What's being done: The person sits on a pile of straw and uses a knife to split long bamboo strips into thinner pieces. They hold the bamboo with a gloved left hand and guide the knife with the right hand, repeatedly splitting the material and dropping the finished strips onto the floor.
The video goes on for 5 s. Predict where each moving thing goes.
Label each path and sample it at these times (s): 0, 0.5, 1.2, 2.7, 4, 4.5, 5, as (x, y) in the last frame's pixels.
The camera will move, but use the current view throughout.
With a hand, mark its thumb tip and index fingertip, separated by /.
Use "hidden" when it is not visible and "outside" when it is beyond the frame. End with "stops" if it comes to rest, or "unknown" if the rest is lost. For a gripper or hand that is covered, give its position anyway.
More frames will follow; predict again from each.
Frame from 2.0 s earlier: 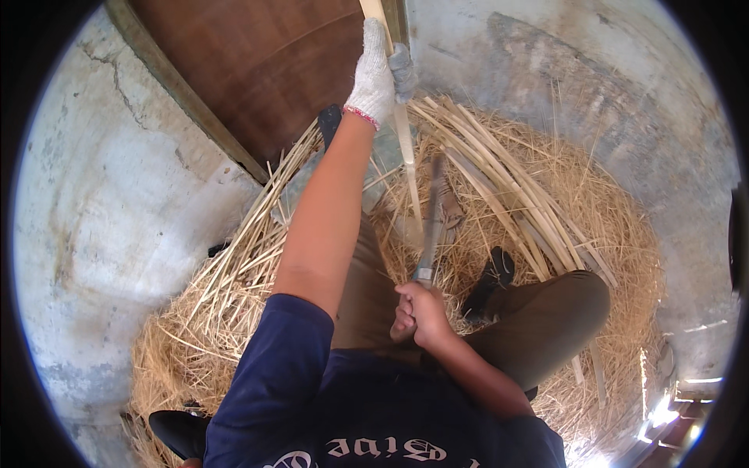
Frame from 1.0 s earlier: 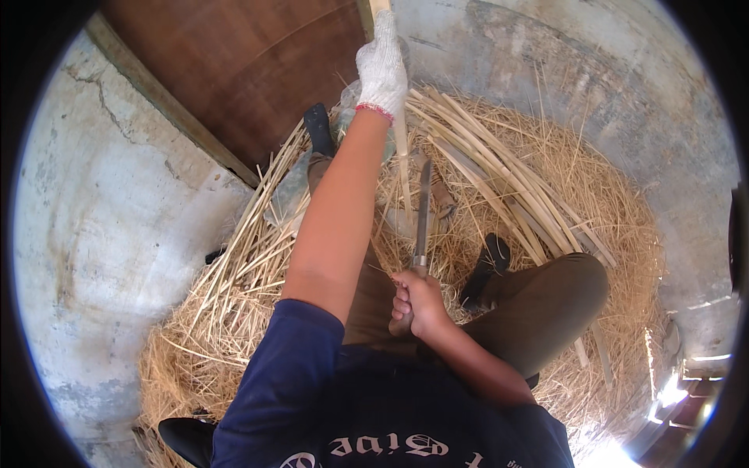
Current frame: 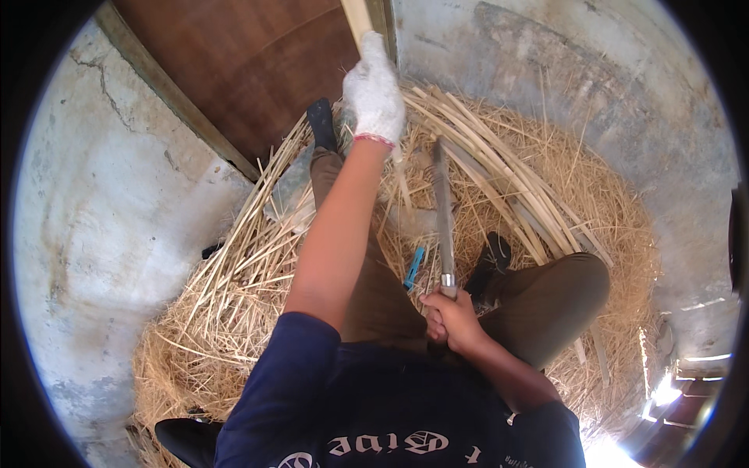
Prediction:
long flat bamboo strip: (396, 152) (410, 154) (414, 154) (382, 138) stops
long knife with wooden handle: (446, 246) (428, 237) (433, 228) (424, 258) (433, 242) (424, 246) (420, 243)
left hand: (370, 32)/(388, 67) (400, 33)/(412, 68) (396, 31)/(409, 67) (337, 37)/(360, 68) (341, 33)/(359, 67) (347, 33)/(366, 66) (340, 37)/(361, 66)
right hand: (423, 294)/(433, 302) (418, 278)/(426, 289) (417, 275)/(422, 282) (417, 283)/(421, 292) (421, 278)/(423, 284) (418, 281)/(420, 289) (415, 285)/(418, 289)

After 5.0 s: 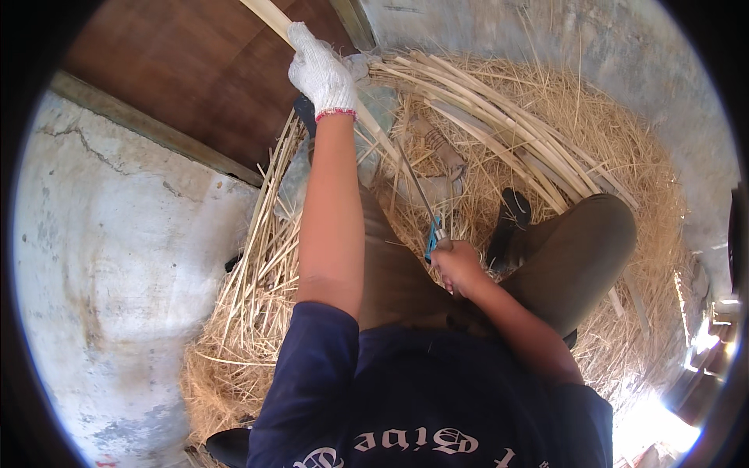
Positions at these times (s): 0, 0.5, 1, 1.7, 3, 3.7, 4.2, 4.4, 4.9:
long flat bamboo strip: (365, 116) (363, 117) (361, 120) (360, 120) (185, 189) (291, 108) (342, 115) stops
long knife with wooden handle: (431, 213) (446, 199) (433, 209) (442, 225) (459, 197) (428, 207) (424, 218) (427, 208) (424, 207)
left hand: (291, 27)/(322, 49) (290, 29)/(323, 51) (288, 30)/(320, 53) (283, 34)/(315, 54) (51, 346)/(93, 298) (238, 103)/(298, 121) (241, 68)/(298, 94) (244, 64)/(298, 92) (249, 59)/(300, 87)
right hand: (433, 258)/(438, 262) (441, 246)/(444, 252) (441, 253)/(445, 261) (445, 252)/(447, 260) (449, 234)/(452, 240) (429, 257)/(435, 261) (421, 267)/(431, 266) stops

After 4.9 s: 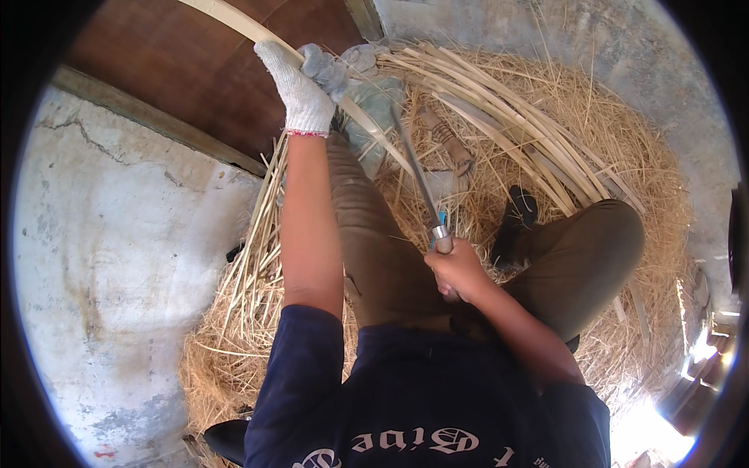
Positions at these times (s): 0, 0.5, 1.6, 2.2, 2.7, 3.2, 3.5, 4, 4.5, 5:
long flat bamboo strip: (348, 105) (344, 107) (340, 114) (347, 114) (360, 116) (357, 117) (347, 121) (346, 129) (324, 126) (269, 125)
long knife with wooden handle: (429, 205) (426, 209) (429, 215) (432, 216) (444, 226) (426, 208) (426, 218) (426, 219) (451, 224) (424, 202)
left hand: (250, 50)/(303, 79) (249, 53)/(302, 79) (251, 66)/(299, 91) (256, 60)/(304, 85) (275, 47)/(321, 80) (266, 56)/(313, 84) (253, 66)/(302, 79) (249, 69)/(296, 71) (209, 94)/(264, 103) (130, 140)/(198, 128)
right hand: (427, 260)/(435, 262) (429, 258)/(438, 261) (433, 255)/(440, 264) (437, 253)/(440, 261) (442, 251)/(446, 258) (433, 250)/(436, 259) (433, 254)/(437, 262) (437, 251)/(439, 259) (450, 249)/(454, 256) (440, 240)/(445, 239)

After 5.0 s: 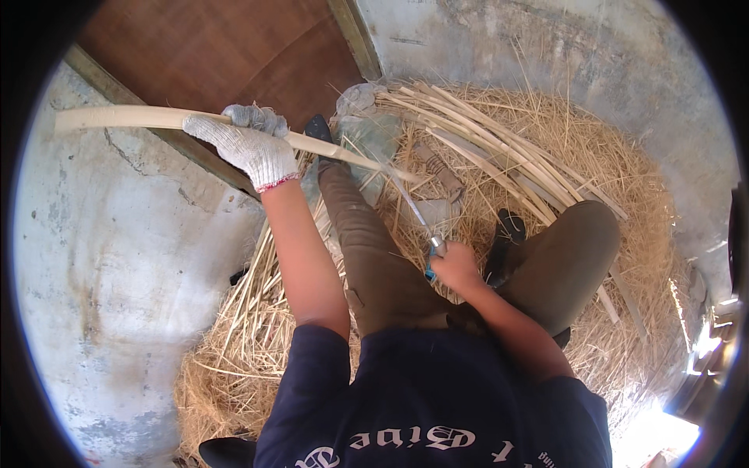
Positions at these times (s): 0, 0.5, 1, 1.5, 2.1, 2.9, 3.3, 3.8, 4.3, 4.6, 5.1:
long flat bamboo strip: (298, 140) (238, 150) (324, 126) (349, 105) (343, 96) (379, 126) (373, 128) (365, 133) (359, 130) stops
long knife with wooden handle: (423, 222) (454, 216) (453, 222) (439, 218) (427, 223) (428, 225) (428, 225) (442, 218) (441, 218) (442, 213) (434, 219)
left hand: (179, 134)/(239, 136) (96, 222)/(148, 201) (279, 127)/(339, 149) (300, 86)/(348, 123) (304, 70)/(341, 107) (319, 59)/(352, 97) (309, 66)/(345, 102) (296, 73)/(333, 106) (293, 76)/(331, 108) (288, 79)/(327, 111) (288, 82)/(328, 112)
right hand: (437, 256)/(442, 257) (444, 253)/(447, 259) (438, 259)/(448, 260) (430, 266)/(438, 269) (425, 272)/(434, 275) (423, 269)/(431, 274) (425, 272)/(433, 275) (430, 264)/(438, 266) (426, 268)/(434, 270) stops

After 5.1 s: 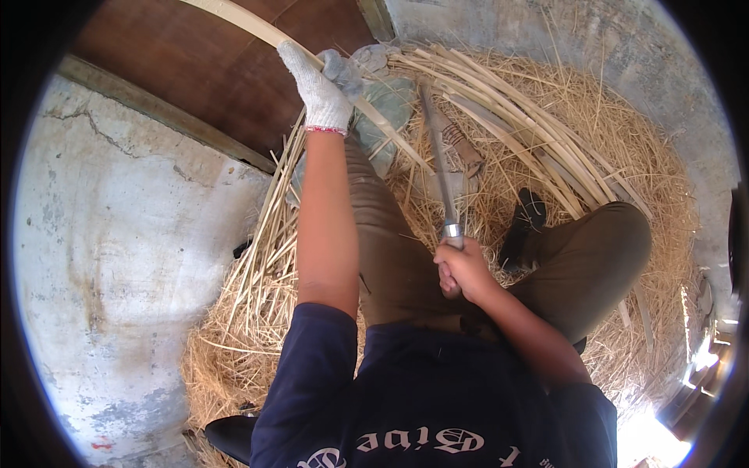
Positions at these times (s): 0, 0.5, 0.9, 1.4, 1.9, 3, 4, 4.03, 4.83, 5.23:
long knife with wooden handle: (448, 201) (434, 204) (432, 206) (445, 194) (447, 198) (452, 197) (442, 202) (445, 200) (448, 198) (442, 202)
left hand: (275, 48)/(325, 80) (269, 53)/(321, 85) (265, 59)/(316, 89) (263, 61)/(314, 90) (266, 57)/(317, 87) (273, 51)/(322, 82) (285, 48)/(320, 75) (286, 47)/(321, 75) (286, 48)/(324, 77) (276, 51)/(319, 79)

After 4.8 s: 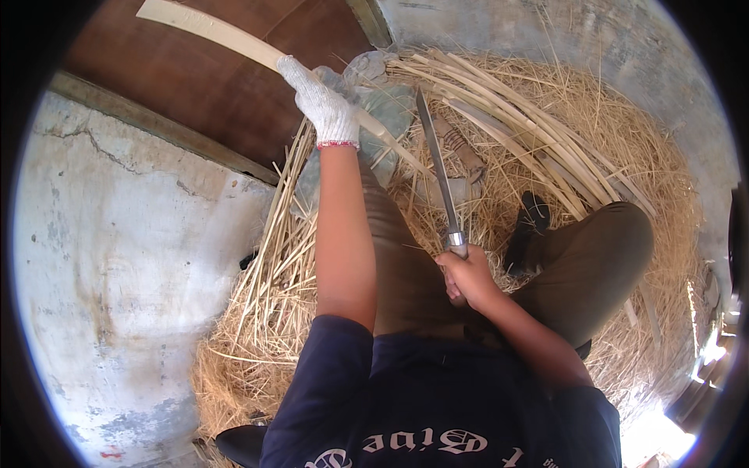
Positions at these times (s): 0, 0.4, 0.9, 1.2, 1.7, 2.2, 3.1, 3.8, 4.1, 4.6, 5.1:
long flat bamboo strip: (365, 119) (362, 122) (364, 124) (370, 123) (381, 125) (386, 132) (360, 111) (378, 114) (374, 111) (368, 113) (368, 106)
long knife with wooden handle: (449, 207) (443, 211) (437, 219) (444, 207) (440, 211) (448, 217) (460, 204) (449, 210) (445, 208) (443, 215) (451, 227)
left hand: (280, 64)/(320, 91) (271, 68)/(315, 94) (278, 70)/(323, 92) (290, 69)/(332, 81) (302, 59)/(343, 77) (308, 60)/(345, 84) (242, 62)/(318, 84) (271, 32)/(336, 67) (270, 34)/(329, 65) (264, 38)/(322, 65) (268, 31)/(322, 47)
right hand: (438, 261)/(446, 268) (438, 263)/(446, 268) (441, 263)/(450, 272) (445, 255)/(451, 264) (446, 256)/(452, 262) (449, 253)/(454, 262) (449, 248)/(456, 258) (443, 256)/(450, 266) (440, 258)/(446, 268) (443, 263)/(449, 269) (448, 255)/(453, 264)

